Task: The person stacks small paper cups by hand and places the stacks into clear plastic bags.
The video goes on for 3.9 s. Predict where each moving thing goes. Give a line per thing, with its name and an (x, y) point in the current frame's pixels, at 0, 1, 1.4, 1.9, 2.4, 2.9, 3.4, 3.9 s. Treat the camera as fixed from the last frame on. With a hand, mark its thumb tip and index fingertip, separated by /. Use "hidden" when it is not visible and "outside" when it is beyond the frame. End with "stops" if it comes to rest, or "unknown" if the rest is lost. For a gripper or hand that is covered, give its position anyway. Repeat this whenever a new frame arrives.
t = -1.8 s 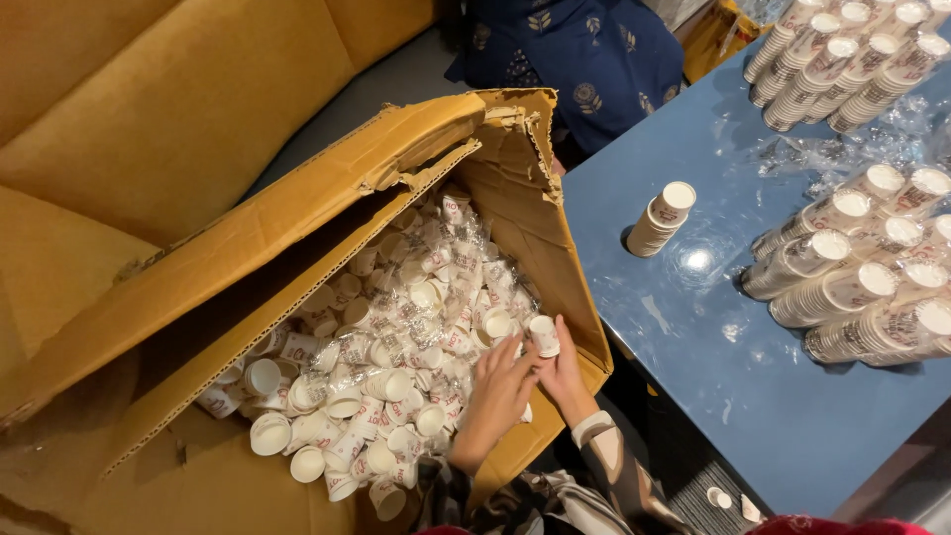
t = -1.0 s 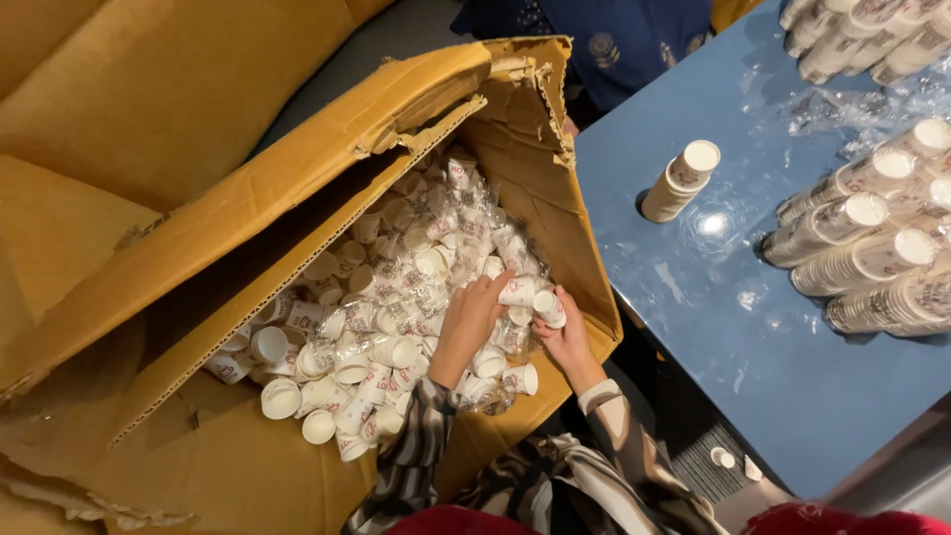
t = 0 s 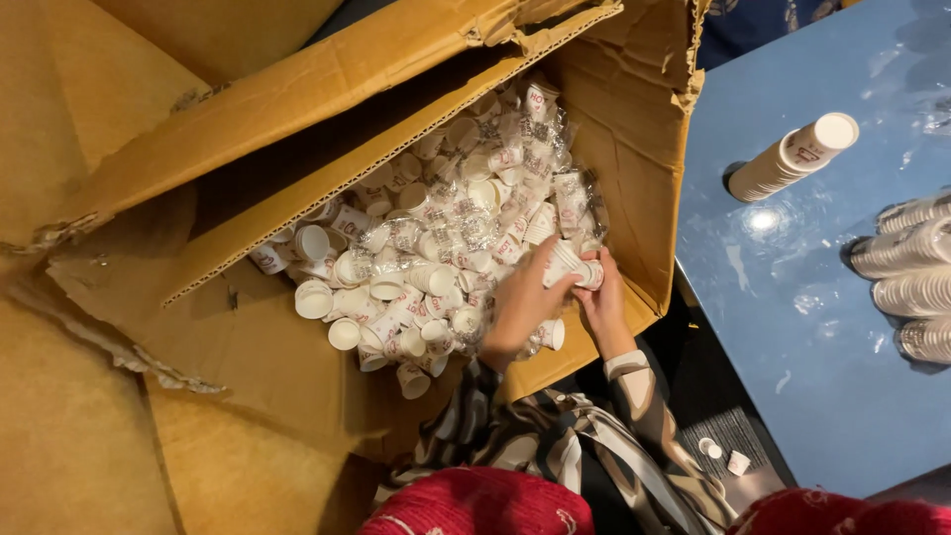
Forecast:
short stack of white paper cups: (585, 273) (604, 265) (590, 281) (581, 283) (604, 288) (605, 285) (605, 289) (596, 292)
white paper cup with red print: hidden hidden (509, 246) (534, 257) (598, 281) hidden hidden hidden
white paper cup with red print: (550, 334) (550, 334) (550, 334) (550, 334) (550, 334) (577, 331) (576, 305) (582, 303)
left hand: (578, 281)/(555, 240) (487, 264)/(511, 235) (470, 274)/(494, 243) (556, 268)/(541, 226) (597, 292)/(599, 270) (575, 348)/(579, 304) (579, 316)/(565, 273) (578, 314)/(565, 280)
right hand: (606, 250)/(587, 255) (622, 252)/(601, 250) (607, 265)/(591, 261) (601, 273)/(581, 262) (616, 266)/(600, 261) (622, 266)/(605, 269) (621, 271)/(605, 270) (608, 275)/(593, 271)

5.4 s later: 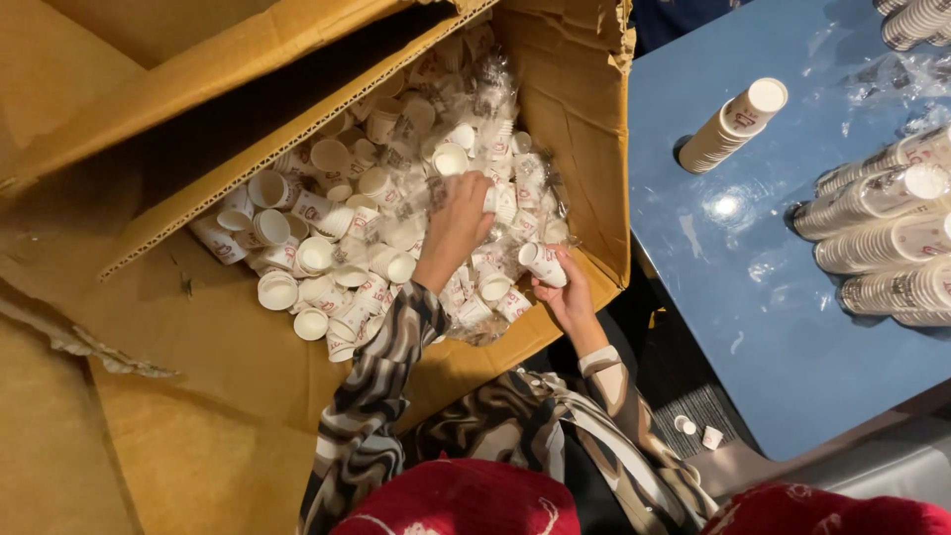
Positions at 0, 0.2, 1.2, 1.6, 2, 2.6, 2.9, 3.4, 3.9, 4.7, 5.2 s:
short stack of white paper cups: (542, 265) (551, 265) (575, 279) (563, 269) (560, 268) (537, 286) (542, 277) stops
white paper cup with red print: (498, 201) (516, 216) (573, 274) hidden hidden hidden hidden hidden hidden hidden hidden
white paper cup with red print: hidden hidden hidden (526, 228) (535, 230) (520, 285) (533, 277) hidden hidden hidden hidden
left hand: (490, 221)/(489, 190) (533, 232)/(514, 189) (576, 288)/(578, 254) (531, 248)/(520, 213) (539, 240)/(522, 215) (520, 302)/(523, 267) (534, 293)/(533, 257) (367, 272)/(371, 253) (334, 245)/(317, 243) (460, 280)/(464, 265) (475, 267)/(447, 251)
right hand: (562, 252)/(547, 249) (569, 252)/(552, 248) (579, 255)/(560, 254) (578, 249)/(557, 258) (580, 248)/(559, 257) (542, 263)/(529, 265) (553, 254)/(535, 255) (551, 251)/(535, 256) (557, 249)/(542, 255) stops

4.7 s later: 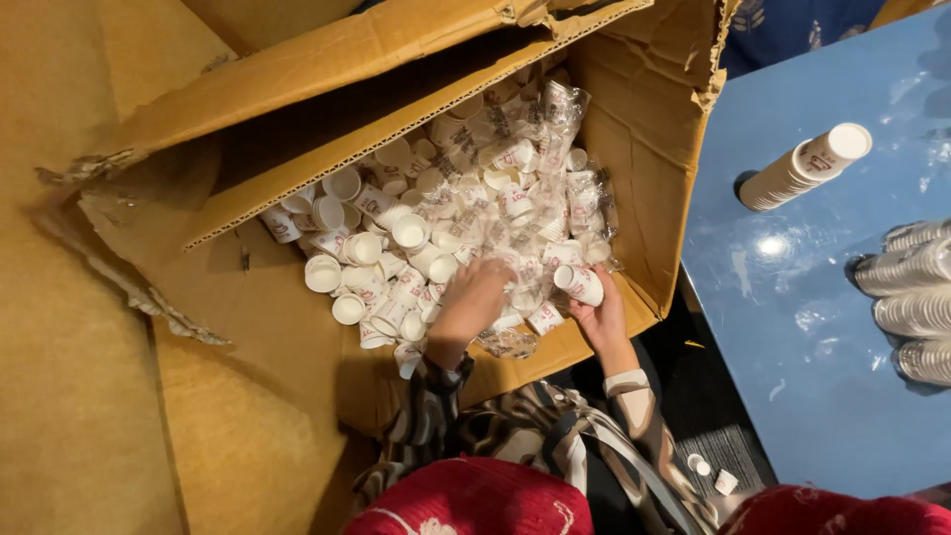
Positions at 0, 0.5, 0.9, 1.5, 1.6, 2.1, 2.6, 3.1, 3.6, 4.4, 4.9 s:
short stack of white paper cups: (580, 284) (578, 284) (580, 287) (577, 289) (576, 293) (598, 293) (611, 280) (592, 283) (563, 298) (571, 285) (598, 273)
white paper cup with red print: hidden hidden (508, 282) (526, 257) (555, 272) (594, 297) hidden hidden hidden hidden hidden
left hand: (501, 280)/(507, 267) (515, 270)/(489, 250) (517, 290)/(504, 264) (537, 259)/(518, 232) (568, 276)/(555, 250) (608, 304)/(602, 275) (572, 270)/(572, 240) (570, 285)/(569, 252) (547, 313)/(549, 284) (547, 281)/(551, 248) (561, 347)/(565, 324)
right hand: (600, 265)/(584, 268) (600, 268)/(584, 271) (601, 268)/(585, 272) (599, 269)/(582, 273) (594, 275)/(579, 275) (608, 270)/(591, 268) (627, 274)/(599, 272) (613, 272)/(595, 273) (575, 279)/(563, 283) (599, 279)/(578, 276) (622, 270)/(599, 266)

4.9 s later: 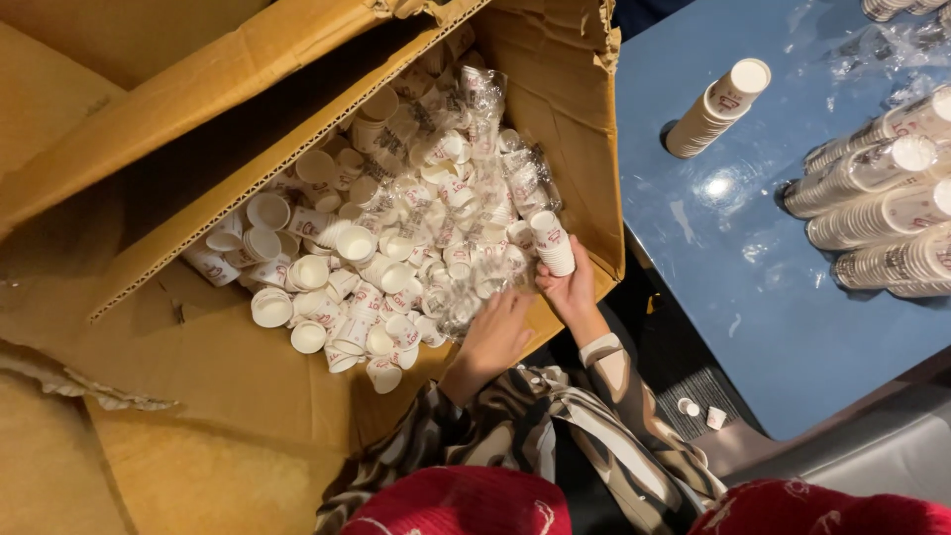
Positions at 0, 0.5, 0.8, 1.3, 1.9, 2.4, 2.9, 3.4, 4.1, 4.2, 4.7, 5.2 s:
short stack of white paper cups: (553, 244) (550, 246) (548, 244) (547, 248) (546, 249) (545, 266) (547, 273) (553, 258) (546, 264) (551, 268) (539, 267) (542, 264)
white paper cup with red print: hidden hidden hidden (507, 320) (512, 293) (522, 261) (528, 274) hidden hidden hidden hidden hidden
white paper cup with red print: hidden hidden hidden hidden hidden hidden hidden hidden (510, 255) (538, 268) hidden hidden
left hand: (529, 326)/(528, 302) (510, 318)/(528, 285) (495, 326)/(515, 301) (518, 338)/(513, 288) (517, 303)/(524, 283) (518, 261)/(522, 240) (517, 264)/(529, 258) (493, 315)/(508, 277) (523, 260)/(513, 240) (547, 275)/(532, 249) (475, 210)/(482, 200) (450, 191)/(441, 181)

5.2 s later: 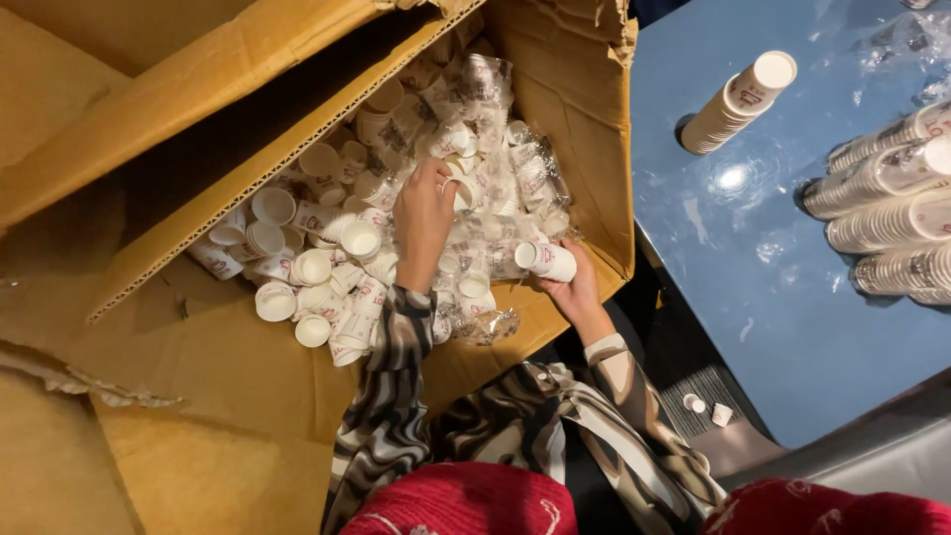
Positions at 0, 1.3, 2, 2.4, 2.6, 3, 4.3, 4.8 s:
short stack of white paper cups: (547, 260) (543, 263) (558, 240) (547, 245) (549, 256) (538, 260) (529, 255) (542, 262)
white paper cup with red print: hidden (437, 218) (543, 268) (502, 235) (521, 235) (512, 235) hidden hidden
white paper cup with red print: hidden hidden hidden hidden hidden hidden (447, 217) (512, 240)
left hand: (454, 184)/(445, 174) (423, 217)/(420, 205) (536, 275)/(546, 252) (503, 254)/(514, 226) (528, 259)/(540, 233) (532, 262)/(541, 238) (461, 218)/(444, 201) (532, 246)/(518, 223)

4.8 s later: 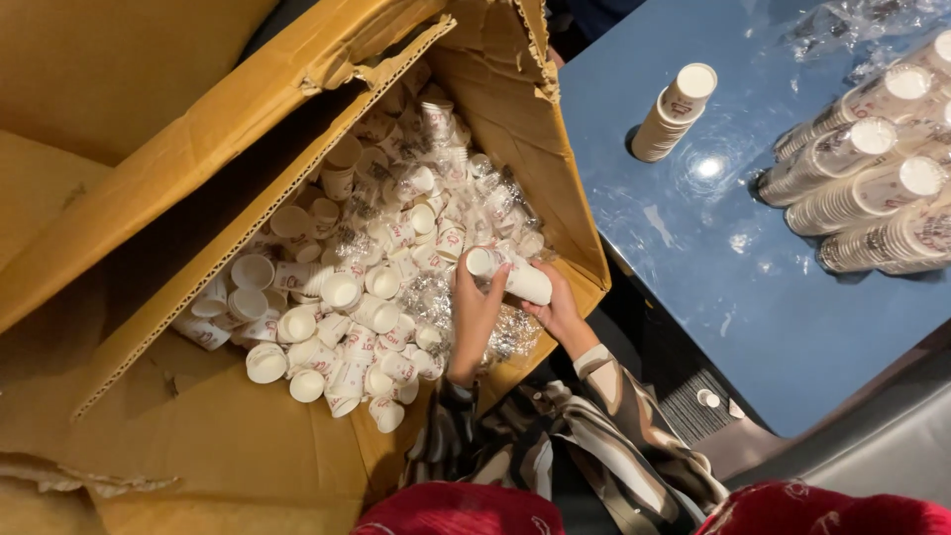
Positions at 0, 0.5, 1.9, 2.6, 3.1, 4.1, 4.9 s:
short stack of white paper cups: (520, 279) (513, 278) (514, 275) (518, 280) (540, 276) (522, 285) (519, 278)
white paper cup with red print: hidden hidden hidden (542, 240) (549, 243) (486, 267) (505, 270)
left hand: (505, 268)/(488, 247) (524, 285)/(512, 267) (466, 246)/(481, 241) (493, 238)/(494, 228) (529, 251)/(535, 233) (499, 279)/(487, 250) (532, 289)/(522, 267)

